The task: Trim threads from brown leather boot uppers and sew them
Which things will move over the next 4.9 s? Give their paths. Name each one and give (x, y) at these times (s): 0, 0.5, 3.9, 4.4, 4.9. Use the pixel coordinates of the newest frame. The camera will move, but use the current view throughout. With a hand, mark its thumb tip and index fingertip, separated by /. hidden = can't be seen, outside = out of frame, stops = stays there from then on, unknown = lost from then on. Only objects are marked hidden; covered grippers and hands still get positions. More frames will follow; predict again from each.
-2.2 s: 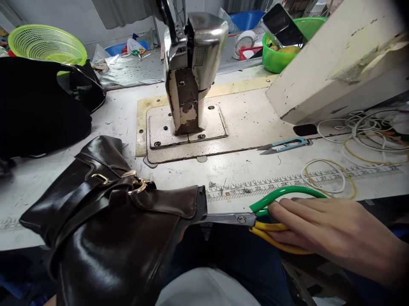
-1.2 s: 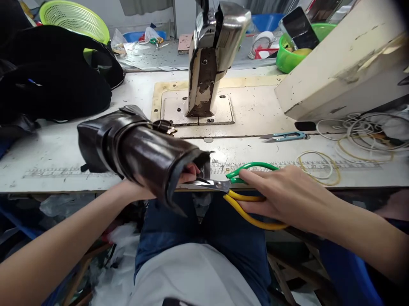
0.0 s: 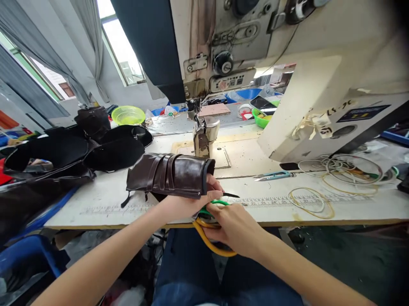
scissors with green and yellow handles: (203, 218) (212, 214) hidden (237, 201) hidden
brown leather boot upper with buckle: (171, 175) (157, 182) (186, 234) (183, 235) (181, 238)
left hand: (221, 191)/(217, 194) (142, 198)/(119, 217) (202, 199)/(206, 203) (203, 193)/(203, 198) (201, 188)/(201, 194)
right hand: (208, 224)/(211, 214) (217, 221)/(227, 220) unknown

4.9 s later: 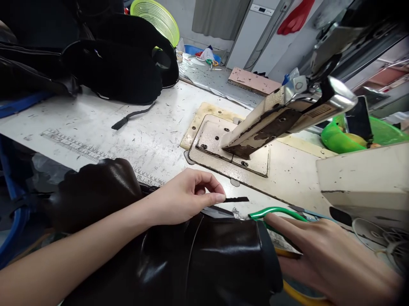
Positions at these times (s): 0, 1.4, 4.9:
scissors with green and yellow handles: hidden (260, 227) (236, 285)
brown leather boot upper with buckle: (169, 255) (144, 256) (163, 197)
left hand: (229, 197)/(222, 202) (185, 185)/(175, 193) (217, 178)/(221, 192)

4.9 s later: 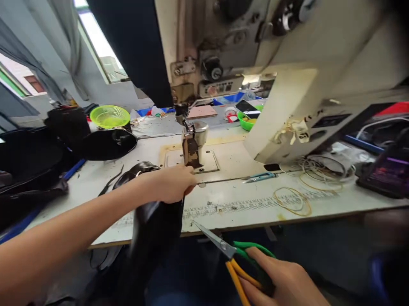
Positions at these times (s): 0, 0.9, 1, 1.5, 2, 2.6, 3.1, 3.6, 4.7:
scissors with green and yellow handles: (233, 254) (205, 242) (200, 235) (183, 224) (142, 212) (169, 197) (164, 204) (189, 228) (180, 240)
brown leather boot upper with buckle: (153, 219) (155, 236) (154, 237) (150, 230) (124, 192) (127, 186) (126, 186) (145, 198) (145, 197)
left hand: (178, 190)/(188, 197) (177, 202)/(180, 211) (177, 203)/(179, 210) (181, 200)/(182, 204) (128, 207)/(136, 206) (141, 200)/(140, 192) (139, 201)/(141, 189) (149, 219)/(149, 205) (156, 214)/(155, 210)
right hand: (243, 268)/(247, 262) (208, 257)/(215, 254) (206, 251)/(213, 247) (185, 236)/(193, 233) (141, 203)/(147, 196) (172, 202)/(181, 201) (167, 209)/(178, 212) (196, 240)/(195, 238) (185, 241)/(184, 273)

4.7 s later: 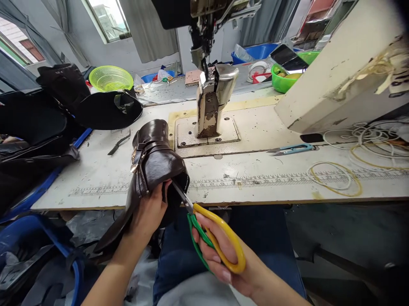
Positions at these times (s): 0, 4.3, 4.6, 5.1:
scissors with green and yellow handles: (192, 210) (255, 200) (249, 198) (231, 195)
brown leather boot upper with buckle: (153, 166) (161, 174) (163, 169) (165, 158)
left hand: (166, 183)/(165, 180) (215, 186)/(218, 189) (219, 188)/(219, 190) (224, 184)/(222, 181)
right hand: (198, 211)/(196, 241) (271, 206)/(286, 201) (260, 203)/(273, 199) (239, 203)/(249, 195)

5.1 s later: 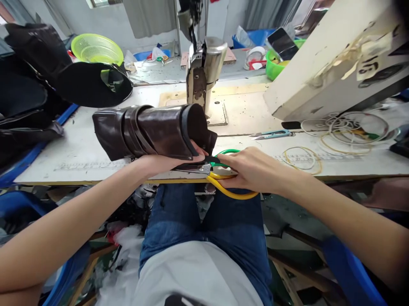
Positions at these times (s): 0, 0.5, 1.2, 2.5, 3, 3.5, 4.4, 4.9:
scissors with green and yellow handles: (212, 171) (203, 172) (205, 172) (208, 139) (220, 113) (189, 147) (233, 160) (224, 157)
brown leather boot upper with buckle: (150, 132) (167, 128) (169, 130) (173, 153) (174, 177) (175, 198) (185, 214) (184, 218)
left hand: (204, 158)/(204, 157) (198, 149)/(207, 149) (155, 144)/(164, 157) (169, 124)/(166, 130) unknown
right hand: (218, 177)/(227, 171) (208, 183)/(215, 182) (213, 182)/(213, 176) (223, 147)/(221, 137) (198, 136)/(211, 133) (192, 166)/(196, 158) (243, 158)/(247, 154) (233, 155)/(241, 150)

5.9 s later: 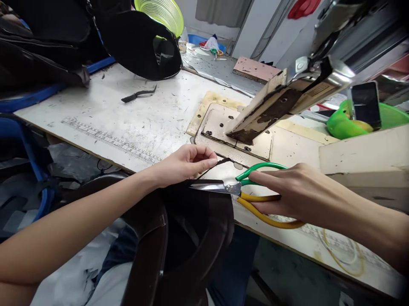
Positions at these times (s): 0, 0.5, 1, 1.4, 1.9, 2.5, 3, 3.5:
scissors with green and yellow handles: (239, 190) (234, 189) (218, 188) (207, 204) (218, 234) (226, 261) (216, 252) (221, 284)
brown leather boot upper with buckle: (173, 234) (172, 240) (168, 242) (153, 251) (149, 260) (146, 275) (151, 273) (150, 272)
thin black lining strip: (219, 162) (219, 163) (214, 151) hidden hidden hidden hidden hidden
left hand: (224, 162)/(216, 168) (222, 160)/(214, 167) (219, 148)/(211, 157) (200, 127)/(197, 135) (155, 205)/(163, 205) (171, 217)/(164, 226) (177, 217)/(169, 223) (174, 220)/(165, 225)
right hand: (249, 192)/(260, 192) (243, 196)/(259, 194) (232, 187)/(244, 191) (234, 195)/(228, 206) (242, 242)/(238, 244) (247, 276)/(245, 261) (235, 265)/(232, 256) (246, 280)/(234, 265)

